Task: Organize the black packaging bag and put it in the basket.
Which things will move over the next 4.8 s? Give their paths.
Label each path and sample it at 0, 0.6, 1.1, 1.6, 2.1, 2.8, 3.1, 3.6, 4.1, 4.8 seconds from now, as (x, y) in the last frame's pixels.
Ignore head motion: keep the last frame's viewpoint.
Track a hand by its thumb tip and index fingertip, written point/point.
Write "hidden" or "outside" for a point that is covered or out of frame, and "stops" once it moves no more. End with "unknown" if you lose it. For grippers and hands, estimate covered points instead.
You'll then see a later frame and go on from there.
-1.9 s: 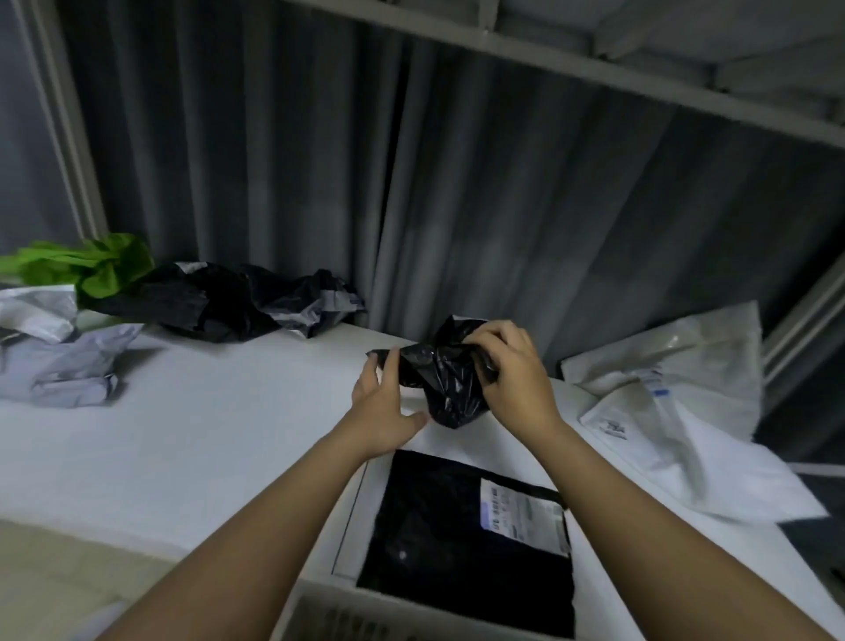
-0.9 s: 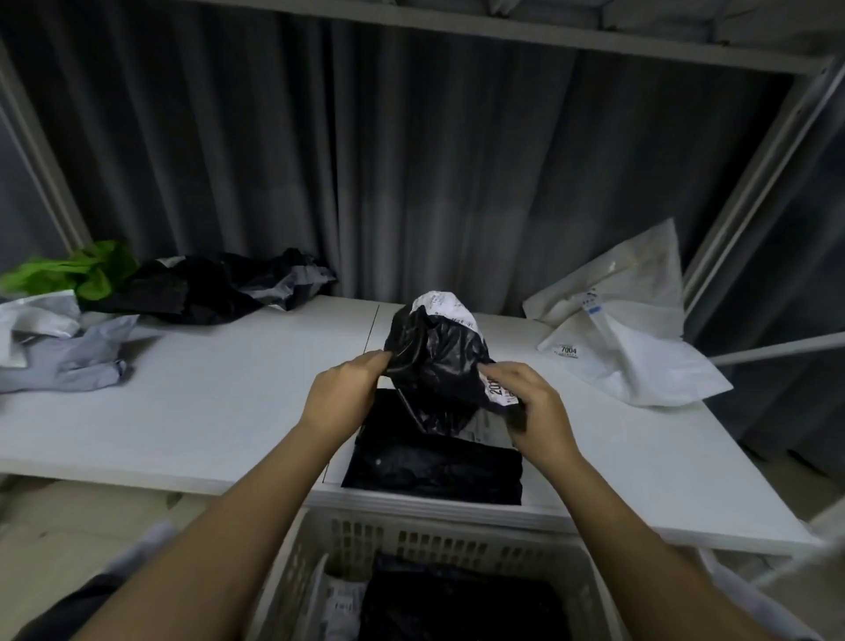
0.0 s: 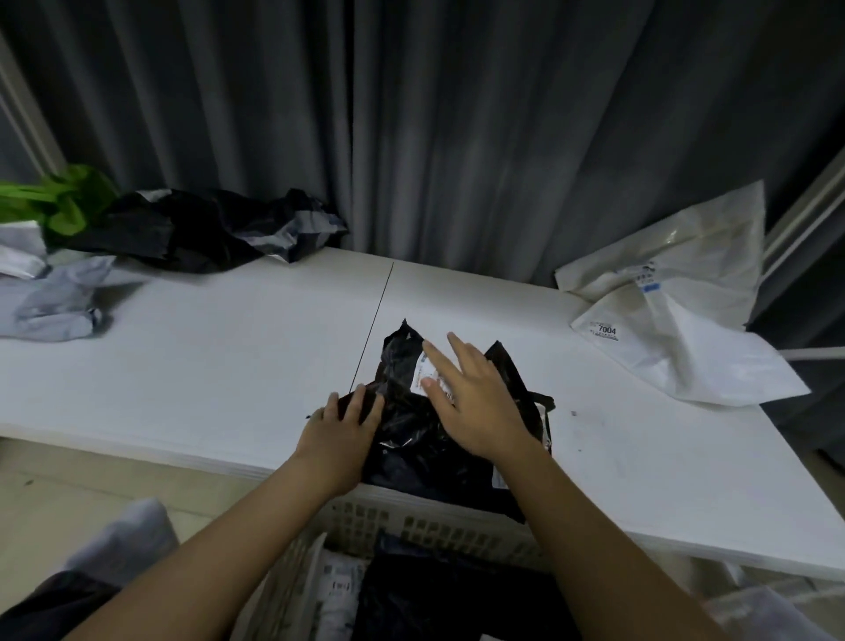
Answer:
glossy black mailer bag with 2018 sticker: (429, 403) (441, 413) (439, 422) (439, 427) (448, 434) (471, 420) (471, 427) (469, 429) (488, 452) (478, 450)
left hand: (354, 449)/(376, 386) (444, 384)/(439, 354) (440, 411)/(435, 377) (429, 378)/(420, 351) (392, 342)/(389, 353) (381, 319)/(361, 330) (370, 381)/(356, 386) (337, 406)/(332, 414) (365, 433)/(369, 438) (340, 438)/(333, 442)
right hand: (426, 375)/(427, 338) (447, 414)/(456, 373) (441, 437)/(458, 390) (461, 408)/(460, 379) (530, 384)/(526, 386) (578, 390)/(567, 398) (565, 424)/(611, 417) (582, 480)/(610, 444) (426, 424)/(414, 387) (391, 424)/(400, 383)

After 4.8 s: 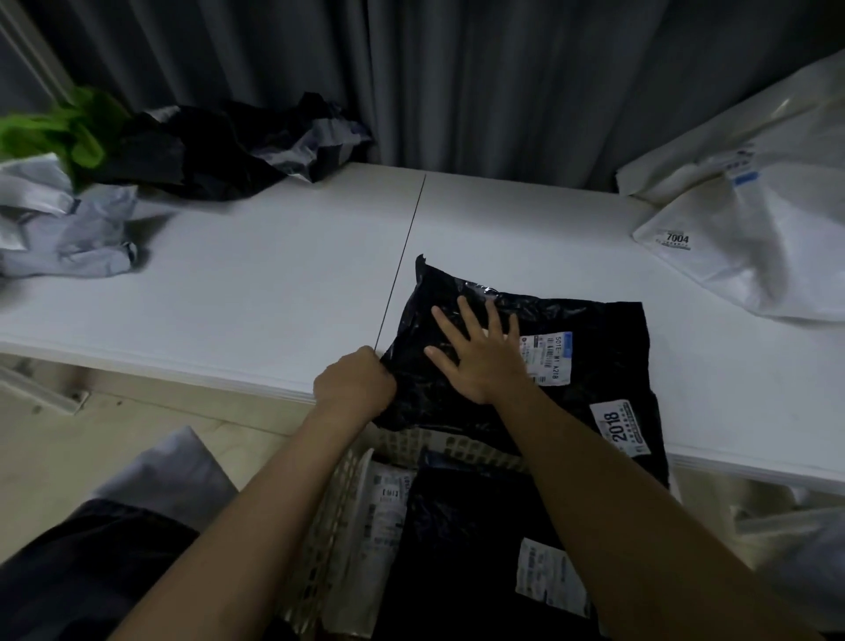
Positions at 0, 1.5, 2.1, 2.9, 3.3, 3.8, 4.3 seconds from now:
glossy black mailer bag with 2018 sticker: (522, 373) (511, 356) (512, 350) (513, 359) (531, 430) (530, 572) (515, 628)
left hand: (377, 363)/(370, 366) (495, 324)/(478, 282) (485, 327)/(473, 303) (440, 331)/(395, 292) (447, 373)/(426, 354) (439, 465)/(452, 444) (427, 546)/(423, 509)
right hand: (428, 347)/(437, 305) (498, 335)/(521, 291) (486, 365)/(498, 324) (504, 390)/(516, 338) (527, 445)/(533, 399) (606, 491)/(707, 446) (572, 577)/(585, 556)

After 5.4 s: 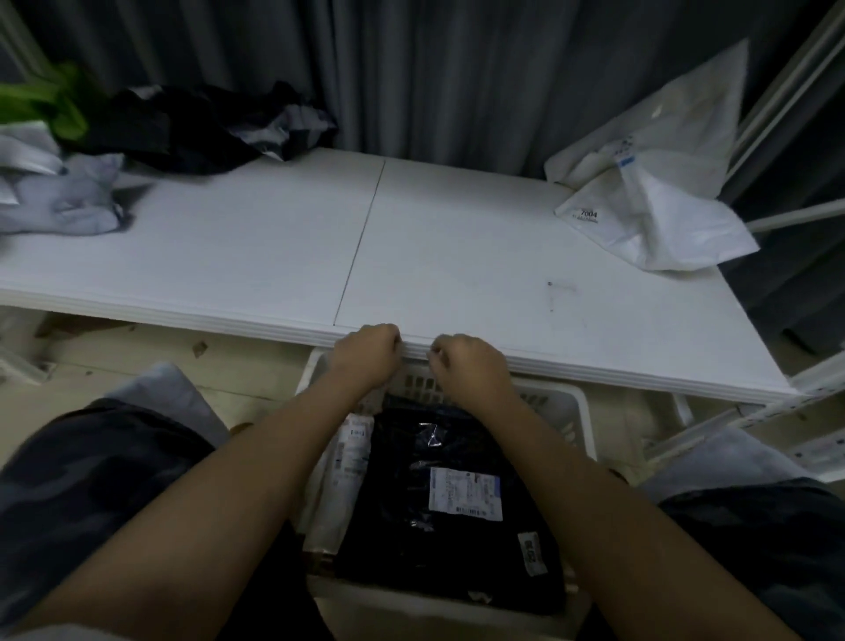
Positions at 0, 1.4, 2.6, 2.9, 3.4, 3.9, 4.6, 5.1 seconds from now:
black and gray striped mailer bag: (284, 124) (250, 112) (446, 265) (447, 260) (467, 274) (464, 285) (467, 293) (465, 299)
left hand: (396, 340)/(395, 341) (237, 154)/(238, 134) (379, 233)/(390, 229) (371, 225)/(367, 201) (393, 208)/(380, 207) (442, 245)/(433, 214) (460, 282)/(451, 245) (461, 286)/(449, 257)
right hand: (432, 348)/(435, 351) (270, 134)/(264, 102) (517, 218)/(540, 189) (518, 247)/(522, 238) (543, 233)/(552, 224) (484, 255)/(500, 228) (464, 287)/(482, 252) (464, 290)/(479, 260)

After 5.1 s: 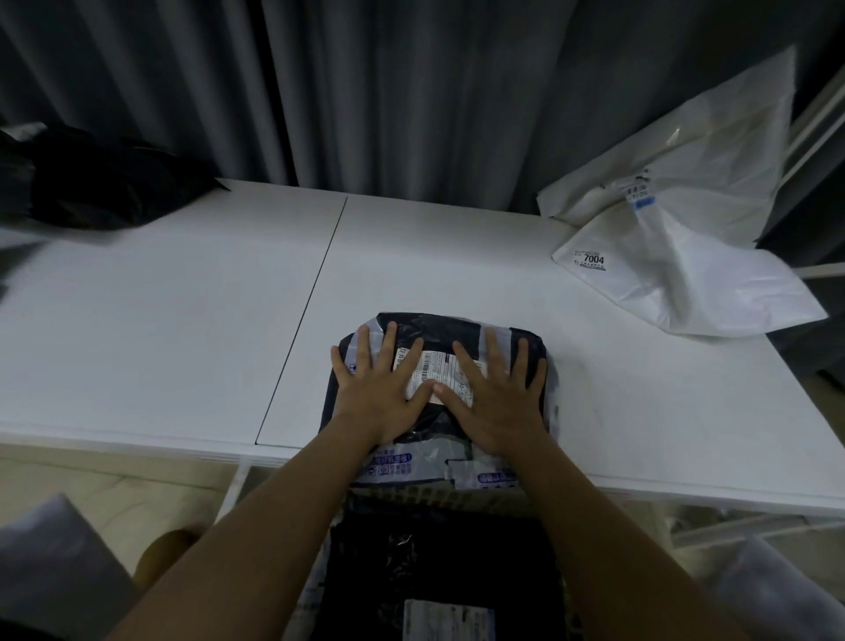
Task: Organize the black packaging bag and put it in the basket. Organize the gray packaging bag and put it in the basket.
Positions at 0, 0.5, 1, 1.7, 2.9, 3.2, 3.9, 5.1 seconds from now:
black and gray striped mailer bag: (440, 399) (436, 388) (440, 391) (439, 396) (444, 576) (437, 632) (424, 602) (424, 602)
left hand: (434, 381)/(421, 332) (431, 408)/(421, 358) (429, 409)/(422, 358) (456, 386)/(443, 335) (336, 576)/(332, 570) outside/(341, 597) (262, 500)/(270, 474) outside
right hand: (438, 386)/(459, 336) (433, 382)/(456, 338) (442, 418)/(466, 362) (456, 410)/(465, 374) outside/(555, 593) outside/(546, 624) (308, 516)/(313, 490) (12, 303)/(16, 295)

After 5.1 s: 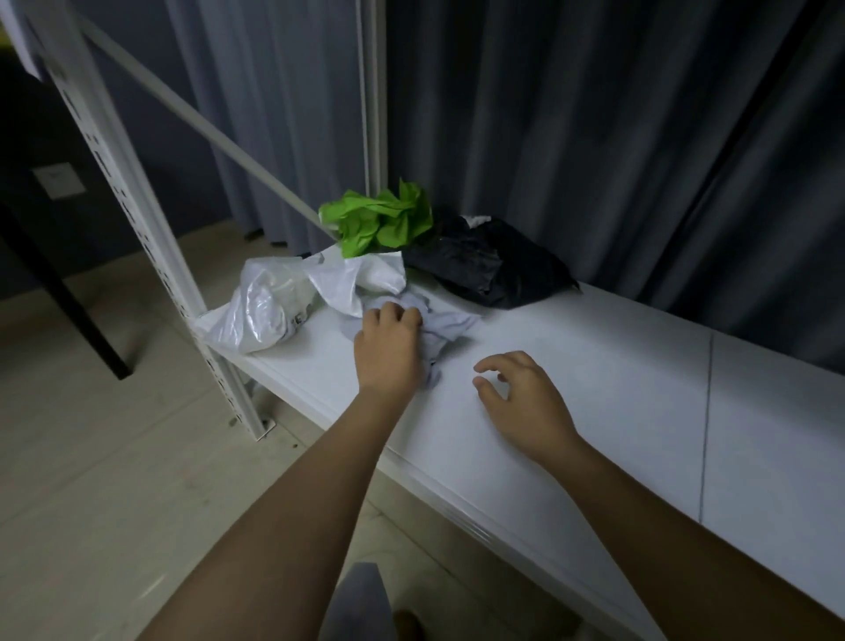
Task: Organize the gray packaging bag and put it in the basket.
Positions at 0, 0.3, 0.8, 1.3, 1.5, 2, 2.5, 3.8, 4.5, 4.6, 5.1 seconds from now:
light gray mailer bag marked 7936: (422, 333) (618, 400) outside outside outside outside outside outside outside outside outside
left hand: (421, 347)/(410, 317) (542, 371)/(548, 380) outside outside outside outside outside outside outside outside outside
right hand: (478, 377)/(473, 367) (627, 441)/(650, 402) outside outside outside outside outside outside outside outside outside

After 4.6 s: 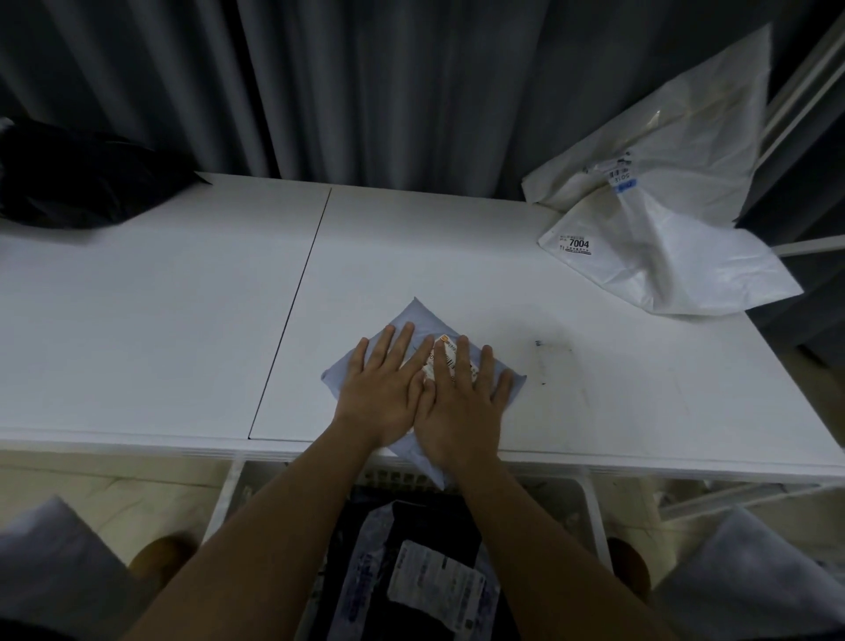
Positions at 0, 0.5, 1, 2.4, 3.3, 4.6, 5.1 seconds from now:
light gray mailer bag marked 7936: (422, 383) (420, 386) (419, 383) (452, 621) (444, 570) stops
small white plastic mailer bag: outside outside outside outside outside outside (223, 300)
left hand: (427, 377)/(426, 337) (427, 377)/(427, 332) (426, 377)/(424, 329) outside (234, 500)/(241, 469) outside (157, 328)/(148, 278)
right hand: (422, 368)/(438, 349) (415, 380)/(441, 341) (423, 375)/(441, 342) (516, 637)/(525, 597) (257, 511)/(258, 483) (12, 301)/(12, 298) (242, 314)/(241, 310)

